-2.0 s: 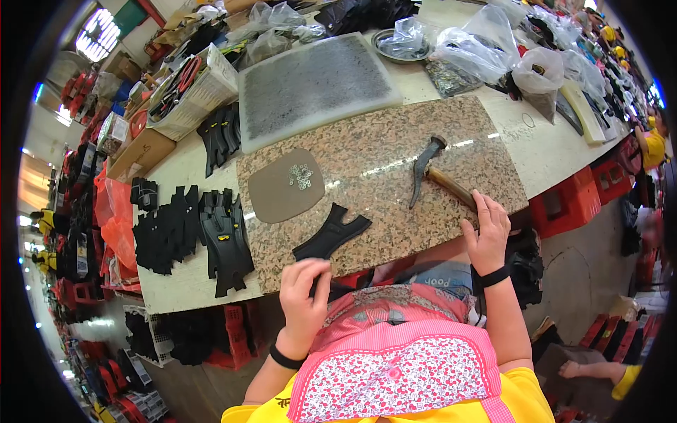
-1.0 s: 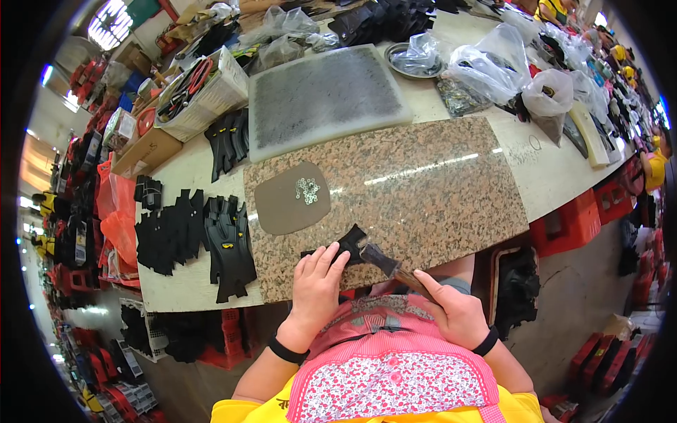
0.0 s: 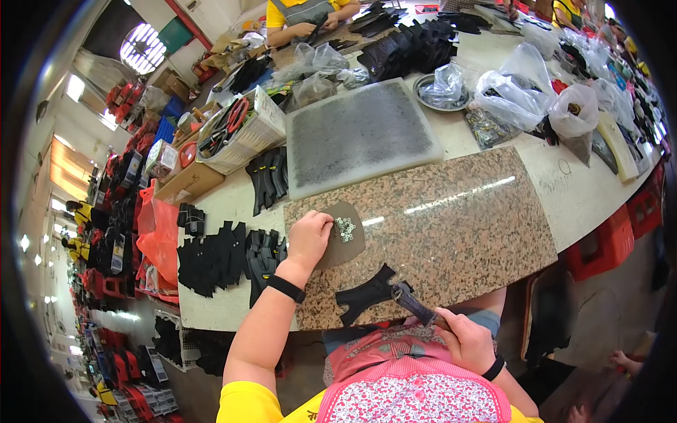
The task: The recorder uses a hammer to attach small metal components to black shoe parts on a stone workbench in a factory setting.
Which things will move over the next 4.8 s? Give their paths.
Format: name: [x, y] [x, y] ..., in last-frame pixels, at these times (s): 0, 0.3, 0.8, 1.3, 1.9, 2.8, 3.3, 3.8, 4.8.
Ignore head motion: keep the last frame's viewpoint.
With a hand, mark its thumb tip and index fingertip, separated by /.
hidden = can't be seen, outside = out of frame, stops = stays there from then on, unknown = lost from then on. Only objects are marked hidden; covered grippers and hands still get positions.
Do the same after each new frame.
wooden-handled cobbler's hammer: [425, 313] [428, 314] [427, 313] [430, 314] [430, 314] [440, 310] [424, 305] [493, 236] [495, 241]
black forked shoe part: [366, 293] [366, 293] [366, 293] [375, 287] stops
left hand: [330, 223]/[331, 221] [334, 220]/[333, 221] [358, 265]/[358, 264] [366, 300]/[367, 298] [376, 295]/[379, 287] [375, 302]/[375, 287] [375, 301]/[374, 286] [368, 302]/[380, 284] [366, 302]/[376, 283]
right hand: [442, 334]/[441, 309] [442, 334]/[441, 309] [444, 333]/[441, 303] [445, 334]/[441, 305] [449, 331]/[442, 303] [451, 333]/[437, 307] [439, 324]/[421, 296] [495, 266]/[501, 233] [556, 260]/[566, 239]

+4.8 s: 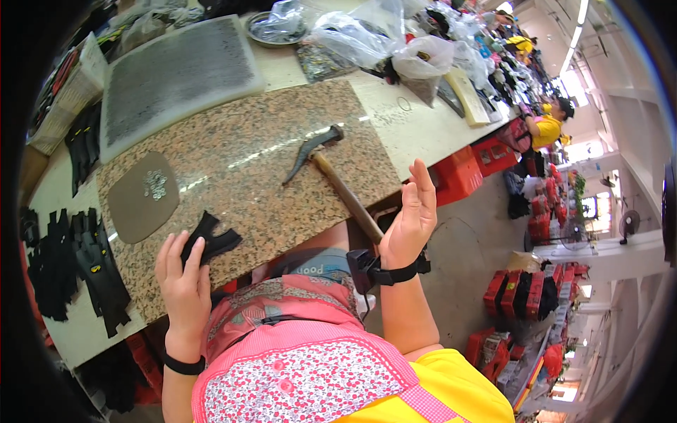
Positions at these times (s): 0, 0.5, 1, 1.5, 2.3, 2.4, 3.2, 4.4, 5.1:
left hand: [201, 269]/[204, 242] [338, 312]/[336, 289] [331, 300]/[332, 284] [324, 293]/[329, 276] [316, 301]/[323, 292] [316, 302]/[323, 294] [317, 294]/[318, 282] [317, 304]/[310, 284] [164, 202]/[173, 201]
right hand: [409, 184]/[418, 163] [385, 194]/[374, 171] [350, 190]/[348, 170] [343, 188]/[342, 171] [339, 188]/[334, 176] [338, 189]/[333, 177] [308, 201]/[303, 192] [309, 228]/[307, 206] [241, 320]/[222, 306]

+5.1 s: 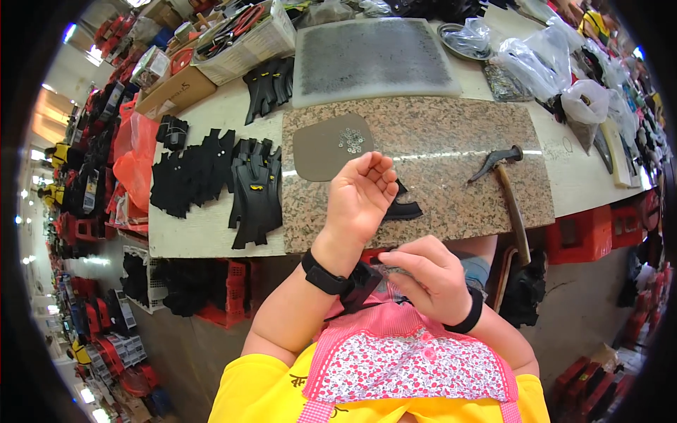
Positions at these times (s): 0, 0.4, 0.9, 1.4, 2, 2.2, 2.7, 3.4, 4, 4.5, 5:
left hand: [363, 156]/[373, 158] [422, 184]/[430, 188] [408, 180]/[417, 183] [423, 205]/[430, 211] [393, 174]/[399, 177] [391, 174]/[397, 176] [413, 196]/[419, 197] [410, 171]/[416, 168] [395, 156]/[412, 155] [429, 200]/[435, 202] [431, 210]/[440, 220]
right hand: [398, 278]/[393, 257] [375, 302]/[356, 282] [390, 314]/[381, 307] [379, 304]/[375, 298] [359, 322]/[376, 311] [360, 320]/[374, 308] [362, 310]/[367, 300] [356, 289]/[364, 279] [365, 297]/[361, 289] [378, 300]/[377, 294] [382, 297]/[382, 293]

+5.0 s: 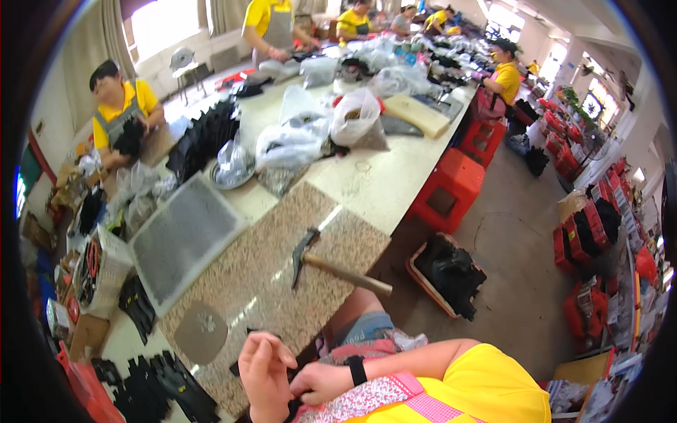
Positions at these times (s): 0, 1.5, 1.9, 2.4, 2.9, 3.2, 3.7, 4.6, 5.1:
left hand: [264, 337]/[276, 338] [211, 312]/[215, 307] [232, 320]/[241, 314] [240, 319]/[249, 315] [280, 331]/[282, 324] [271, 339]/[273, 329] [226, 345]/[230, 334] [207, 345]/[213, 331] [214, 342]/[221, 329]
right hand: [306, 397]/[306, 394] [283, 392]/[276, 376] [295, 395]/[289, 384] [297, 401]/[288, 393] [298, 395]/[302, 388] [300, 397]/[302, 390] [299, 399]/[290, 390] [304, 401]/[284, 398] [294, 396]/[287, 391]

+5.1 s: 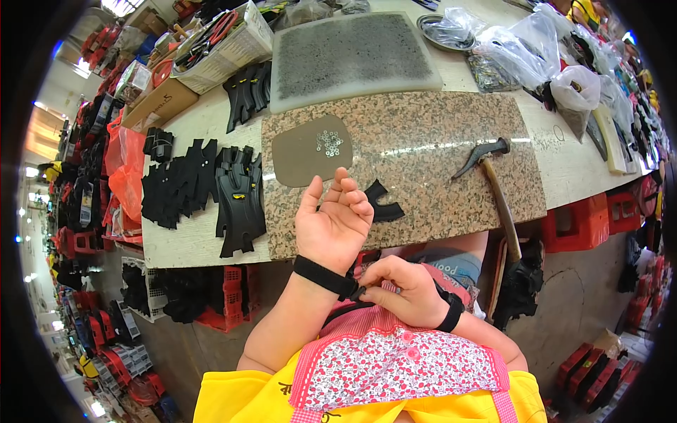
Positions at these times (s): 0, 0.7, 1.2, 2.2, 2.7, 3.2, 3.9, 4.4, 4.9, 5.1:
wooden-handled cobbler's hammer: [494, 183] [494, 183] [494, 183] [458, 225] [542, 188] [534, 185] [429, 250] [469, 235] [423, 253] [421, 257]
black forked shoe part: [377, 208] [377, 208] [377, 208] [358, 221] [352, 226] [352, 226] [352, 226] [352, 226] [352, 226] [363, 221]
left hand: [317, 179]/[339, 170] [308, 182]/[331, 172] [325, 223]/[322, 207] [349, 248]/[350, 222] [403, 264]/[411, 232] [465, 290]/[467, 273] [316, 170]/[310, 155] [322, 136]/[321, 137] [336, 182]/[335, 180] [351, 222]/[353, 220]
right hand: [364, 295]/[363, 285] [359, 289]/[362, 269] [500, 220]/[522, 199] [463, 261]/[465, 233] [526, 191]/[524, 179] [504, 187]/[505, 173] [442, 264]/[442, 238] [467, 259]/[469, 228] [435, 267]/[426, 235] [434, 268]/[424, 236]

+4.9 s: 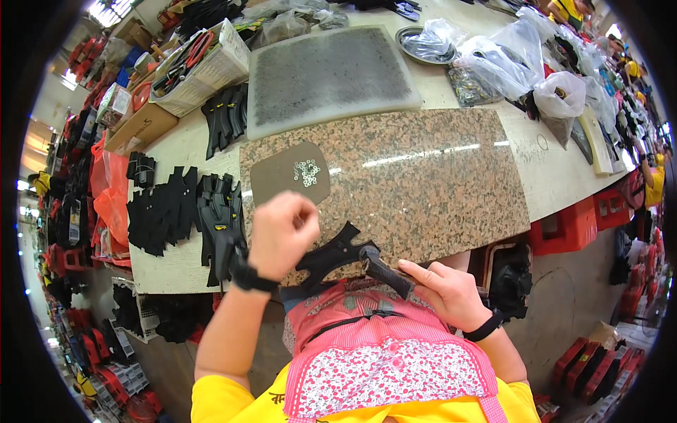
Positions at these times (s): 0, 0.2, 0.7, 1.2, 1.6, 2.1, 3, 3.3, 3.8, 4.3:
wooden-handled cobbler's hammer: [402, 279] [401, 283] [420, 261] [398, 257] [376, 249] [401, 237] [433, 184] stops
black forked shoe part: [331, 256] [341, 250] [345, 248] [343, 249] [344, 249] [347, 249] [342, 249] [329, 250] stops
left hand: [312, 213]/[311, 211] [330, 251]/[331, 249] [333, 259]/[339, 247] [334, 268]/[334, 248] [336, 267]/[332, 252] [335, 267]/[334, 250] [338, 271]/[338, 241] [425, 288]/[430, 245] [420, 310]/[433, 287] [418, 340]/[446, 298]
right hand: [416, 291]/[405, 262] [414, 292]/[403, 263] [426, 282]/[420, 246] [422, 277]/[397, 252] [407, 274]/[377, 241] [408, 271]/[392, 238] [486, 188]/[481, 164] [504, 202]/[474, 170] [447, 213]/[436, 183] [384, 259]/[396, 231]

